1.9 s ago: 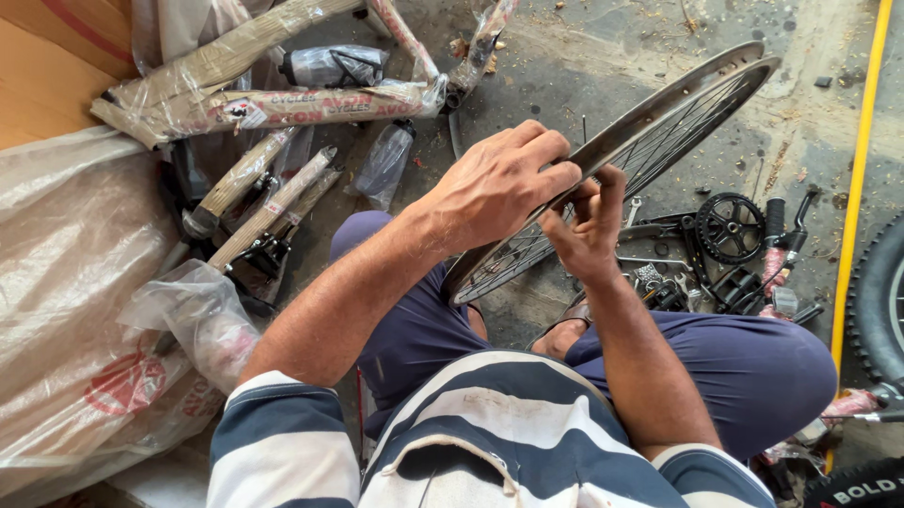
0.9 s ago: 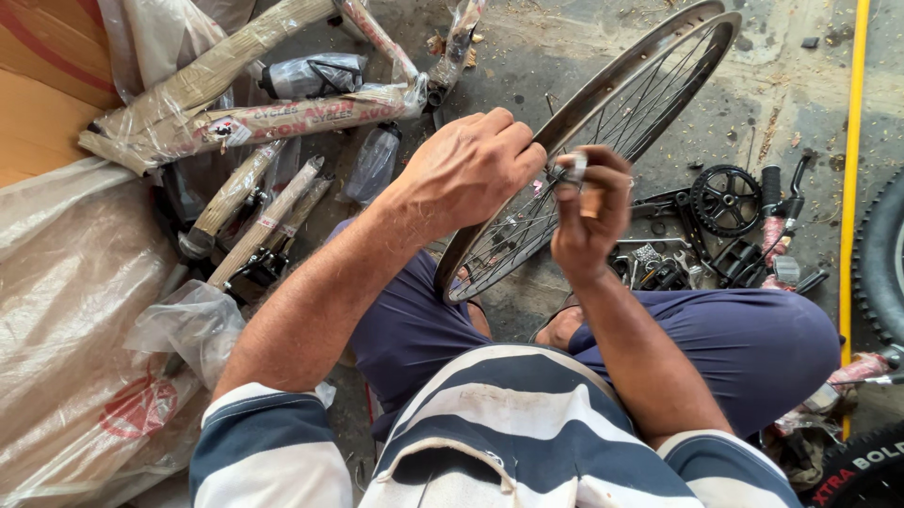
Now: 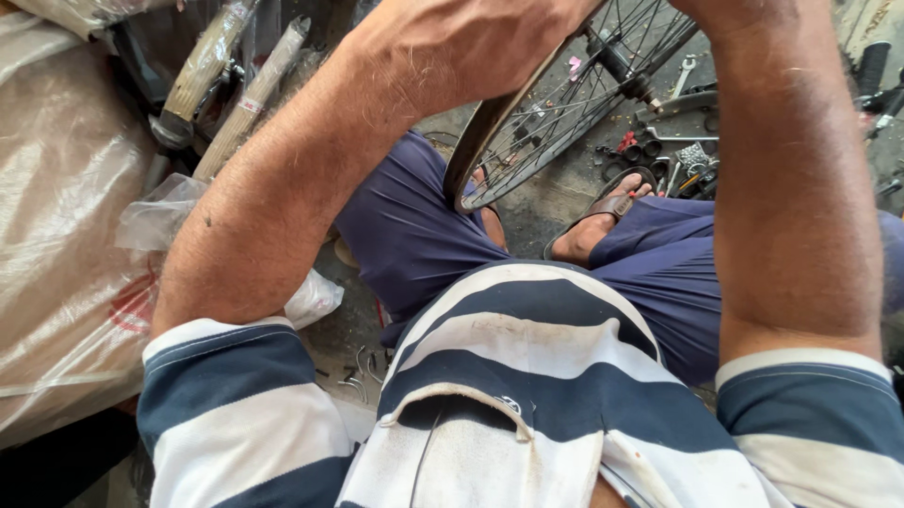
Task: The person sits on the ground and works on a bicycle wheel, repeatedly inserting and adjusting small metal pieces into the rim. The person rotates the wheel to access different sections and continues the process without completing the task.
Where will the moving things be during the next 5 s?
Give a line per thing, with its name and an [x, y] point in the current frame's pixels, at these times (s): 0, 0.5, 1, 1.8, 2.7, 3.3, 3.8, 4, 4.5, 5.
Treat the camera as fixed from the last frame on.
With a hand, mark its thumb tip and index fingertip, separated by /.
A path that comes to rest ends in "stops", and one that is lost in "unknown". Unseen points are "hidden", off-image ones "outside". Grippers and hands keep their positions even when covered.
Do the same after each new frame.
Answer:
spoked bicycle wheel: [632, 35] [614, 54] [633, 36] [648, 25] [662, 8] outside [661, 2] [662, 1] outside [653, 10]

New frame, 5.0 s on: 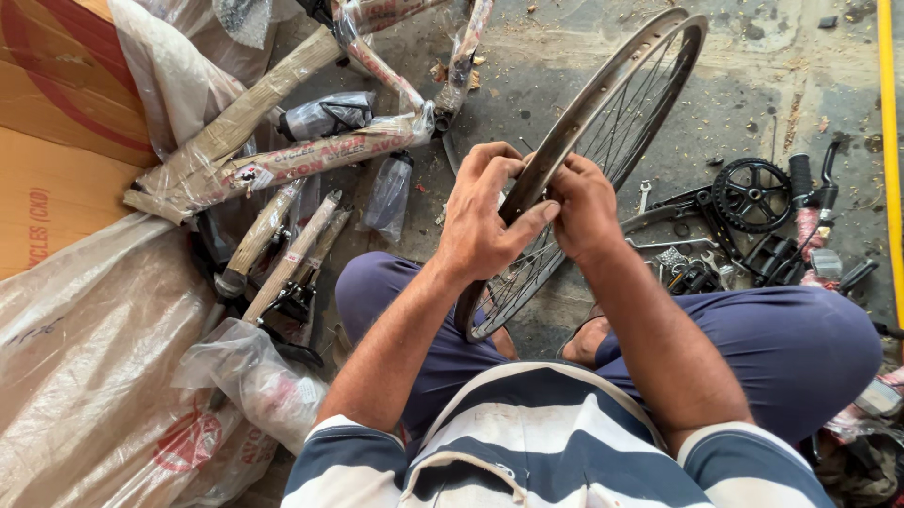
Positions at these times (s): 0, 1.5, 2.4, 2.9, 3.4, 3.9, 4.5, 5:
spoked bicycle wheel: [575, 178] [578, 186] [573, 193] [569, 204] [568, 206] [564, 206] [563, 196] [568, 190]
left hand: [543, 208]/[525, 170] [560, 208]/[546, 181] [554, 207]/[545, 174] [529, 196]/[533, 152] [575, 230]/[564, 180] [553, 208]/[523, 153] [563, 224]/[529, 146] [565, 224]/[526, 161]
right hand: [550, 159]/[533, 161] [582, 200]/[553, 199] [570, 187]/[541, 191] [570, 168]/[544, 180] [555, 199]/[546, 180] [546, 205]/[549, 162] [562, 189]/[560, 178] [558, 217]/[565, 178]

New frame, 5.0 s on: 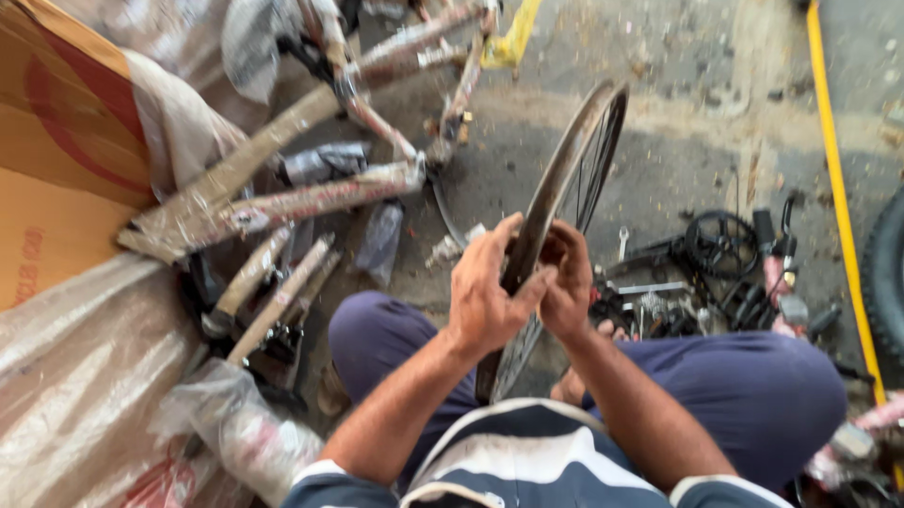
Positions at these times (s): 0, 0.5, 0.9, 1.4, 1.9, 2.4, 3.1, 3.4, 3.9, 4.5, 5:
right hand: [543, 267]/[549, 230] [558, 241]/[543, 243] [548, 266]/[540, 232] [559, 243]/[549, 244] [547, 272]/[546, 235] [556, 241]/[539, 238] [557, 242]/[547, 231] [555, 256]/[543, 234] [565, 238]/[552, 240] [560, 245]/[552, 232] [548, 269]/[551, 235]

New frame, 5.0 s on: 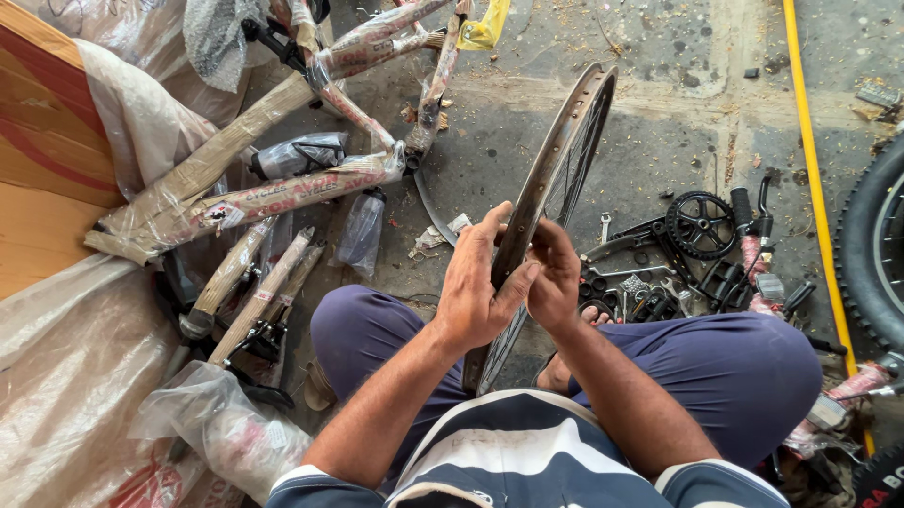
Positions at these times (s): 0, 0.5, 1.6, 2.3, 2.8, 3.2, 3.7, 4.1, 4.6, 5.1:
round metal spoke wrench: hidden hidden [533, 231] [530, 228] [532, 238] [546, 188] [567, 109] [494, 94] stops
left hand: [532, 267]/[500, 205] [515, 247]/[522, 217] [513, 238]/[525, 207] [506, 237]/[521, 205] [514, 237]/[519, 218] [510, 232]/[510, 217] [508, 228]/[507, 220] [489, 222]/[486, 217] stops
right hand: [528, 256]/[530, 221] [531, 250]/[530, 214] [541, 219]/[533, 210] [533, 234]/[523, 212] [542, 221]/[531, 213] [531, 230]/[524, 214] [548, 135]/[572, 122] [487, 117]/[504, 95] stops

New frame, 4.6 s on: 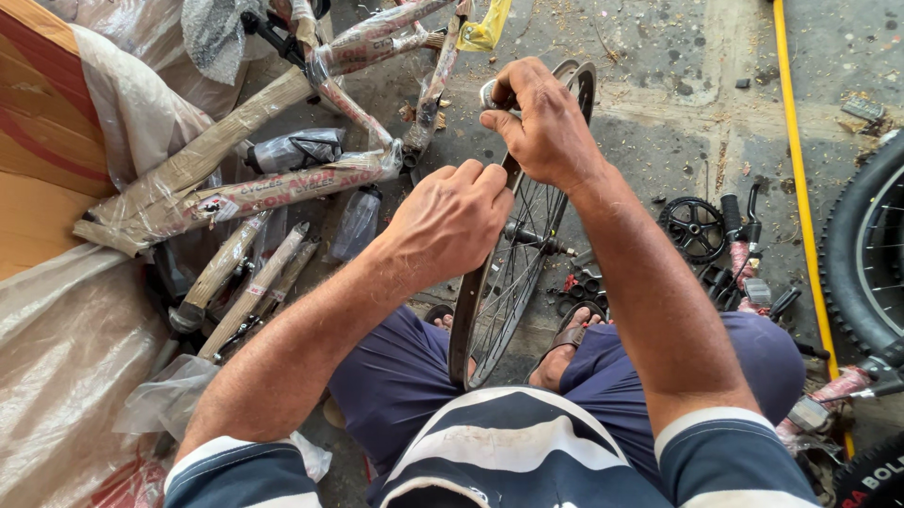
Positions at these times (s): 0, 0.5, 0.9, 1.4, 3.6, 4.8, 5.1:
spoked bicycle wheel: [523, 233] [523, 233] [523, 231] [525, 233] [533, 218] [540, 218] [532, 221]
round metal spoke wrench: [493, 95] [493, 95] [497, 95] [500, 95] hidden hidden [498, 258]
left hand: [490, 217]/[486, 212] [490, 216]/[485, 212] [491, 215]/[488, 210] [494, 214]/[493, 209] [491, 296]/[487, 235] [509, 286]/[496, 222] [506, 279]/[486, 242]
right hand: [484, 115]/[501, 97] [486, 115]/[503, 97] [489, 117]/[507, 96] [492, 115]/[509, 97] [583, 129]/[606, 112] [513, 241]/[504, 239] [498, 243]/[495, 225]

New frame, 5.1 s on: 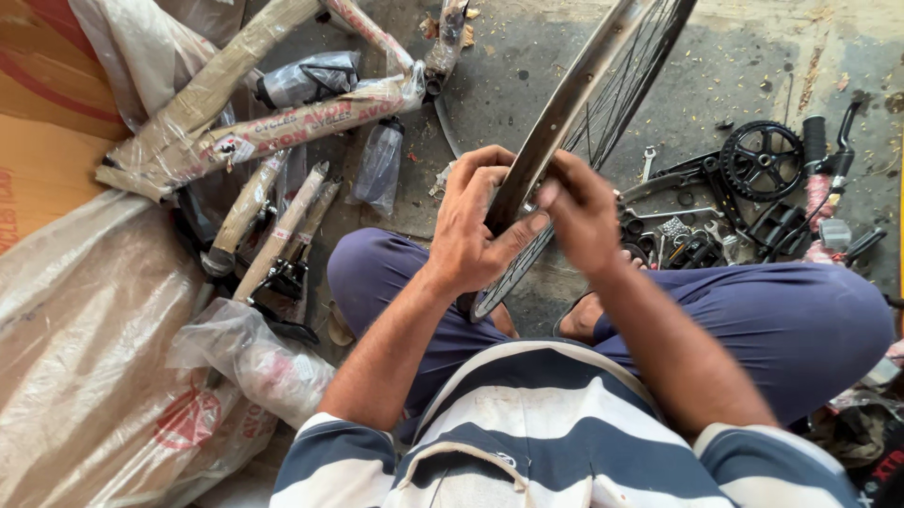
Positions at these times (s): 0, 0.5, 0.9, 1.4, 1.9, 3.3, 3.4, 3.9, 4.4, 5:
spoked bicycle wheel: [579, 152] [572, 146] [585, 146] [590, 146] [570, 164] [542, 159] [540, 154] [549, 149] stops
round metal spoke wrench: [537, 198] [542, 192] [556, 195] [563, 186] [552, 198] [589, 175] [581, 166] [536, 133] [535, 141] [528, 135]
left hand: [545, 223]/[522, 180] [537, 220]/[516, 158] [540, 216]/[525, 157] [548, 207]/[529, 140] [519, 184]/[531, 156] [499, 215]/[500, 127] [497, 208]/[490, 110] [495, 216]/[486, 106] [503, 224]/[498, 111] [499, 225]/[490, 108]
right hand: [537, 180]/[533, 158] [542, 201]/[532, 181] [540, 186]/[528, 181] [601, 167]/[561, 156] [569, 173]/[553, 164] [586, 166]/[591, 163] [570, 161]/[577, 159] [518, 155]/[540, 133] [517, 156]/[524, 130] [514, 151]/[525, 123]

